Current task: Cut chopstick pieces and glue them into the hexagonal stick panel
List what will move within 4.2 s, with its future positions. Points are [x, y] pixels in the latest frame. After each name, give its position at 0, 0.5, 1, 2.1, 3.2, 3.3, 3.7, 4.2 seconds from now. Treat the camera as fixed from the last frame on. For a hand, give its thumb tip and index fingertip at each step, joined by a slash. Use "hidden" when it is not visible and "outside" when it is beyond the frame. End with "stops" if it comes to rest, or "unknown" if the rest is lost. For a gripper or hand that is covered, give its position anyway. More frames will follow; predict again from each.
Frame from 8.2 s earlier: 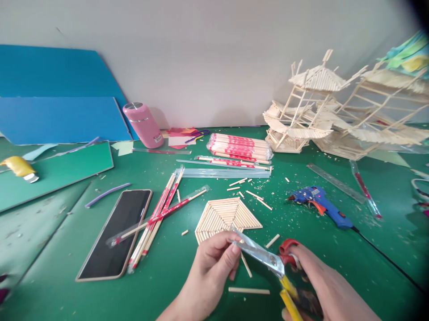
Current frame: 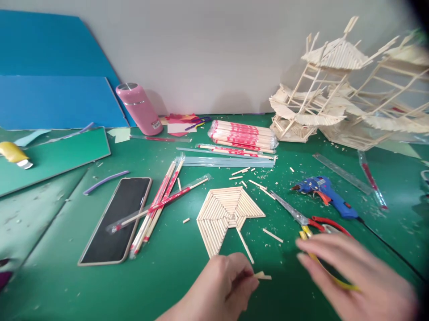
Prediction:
short wooden chopstick piece: [258, 276] [234, 248] [231, 229] [235, 228] stops
left hand: [256, 277]/[253, 295] [230, 247]/[227, 260] [226, 236]/[227, 233] [228, 232]/[233, 237] [227, 232]/[233, 235] [227, 233]/[233, 235] [226, 233]/[230, 238] [226, 232]/[230, 242]
right hand: [304, 259]/[297, 246] [246, 250]/[240, 252] [240, 233]/[235, 233] [240, 230]/[241, 231] stops

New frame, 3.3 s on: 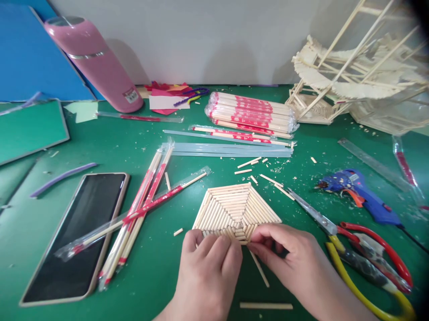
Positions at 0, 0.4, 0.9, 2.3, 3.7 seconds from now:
left hand: [234, 253]/[241, 253] [233, 250]/[237, 256] [232, 251]/[237, 261] [230, 249]/[236, 257] [229, 244]/[234, 249]
right hand: [255, 244]/[254, 250] [255, 245]/[251, 250] [255, 244]/[251, 249] [247, 241]/[241, 251] [252, 240]/[251, 247]

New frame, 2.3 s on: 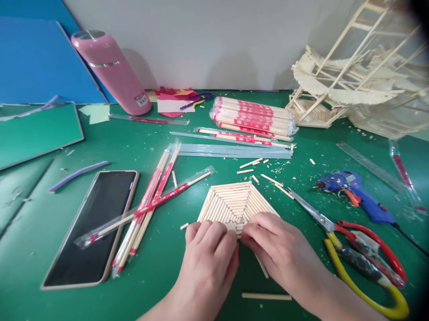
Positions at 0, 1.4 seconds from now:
right hand: [249, 234]/[244, 245] [253, 235]/[253, 240]

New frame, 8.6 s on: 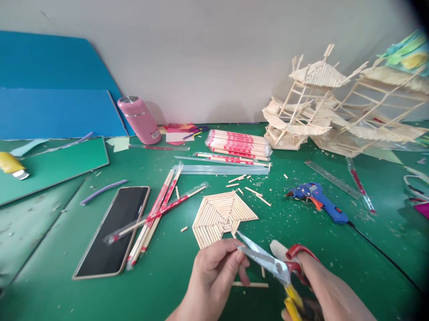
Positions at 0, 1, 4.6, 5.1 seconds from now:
scissors with red and yellow handles: [284, 273] [284, 274] [285, 283] [288, 288]
short wooden chopstick piece: [240, 249] [236, 253] [241, 255] [241, 259]
left hand: [243, 255]/[250, 262] [241, 255]/[251, 264] [242, 259]/[255, 264] [244, 263]/[255, 273]
right hand: [292, 307]/[287, 256] [293, 309]/[285, 256] [299, 320]/[282, 268] outside/[282, 270]

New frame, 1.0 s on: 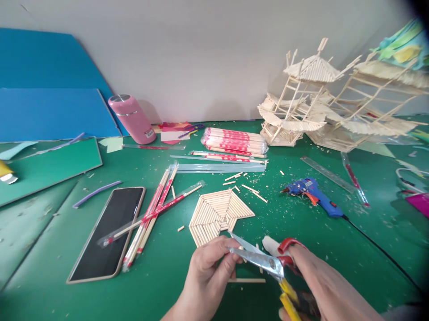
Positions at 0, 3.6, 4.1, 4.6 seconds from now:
scissors with red and yellow handles: [280, 269] [282, 278] [284, 283] [288, 272]
short wooden chopstick piece: [233, 251] [237, 253] [237, 256] [243, 257]
left hand: [237, 253]/[247, 261] [239, 257]/[251, 261] [240, 261]/[251, 270] [242, 257]/[248, 267]
right hand: [289, 303]/[281, 251] [296, 313]/[279, 264] [295, 315]/[279, 266] [286, 304]/[280, 273]

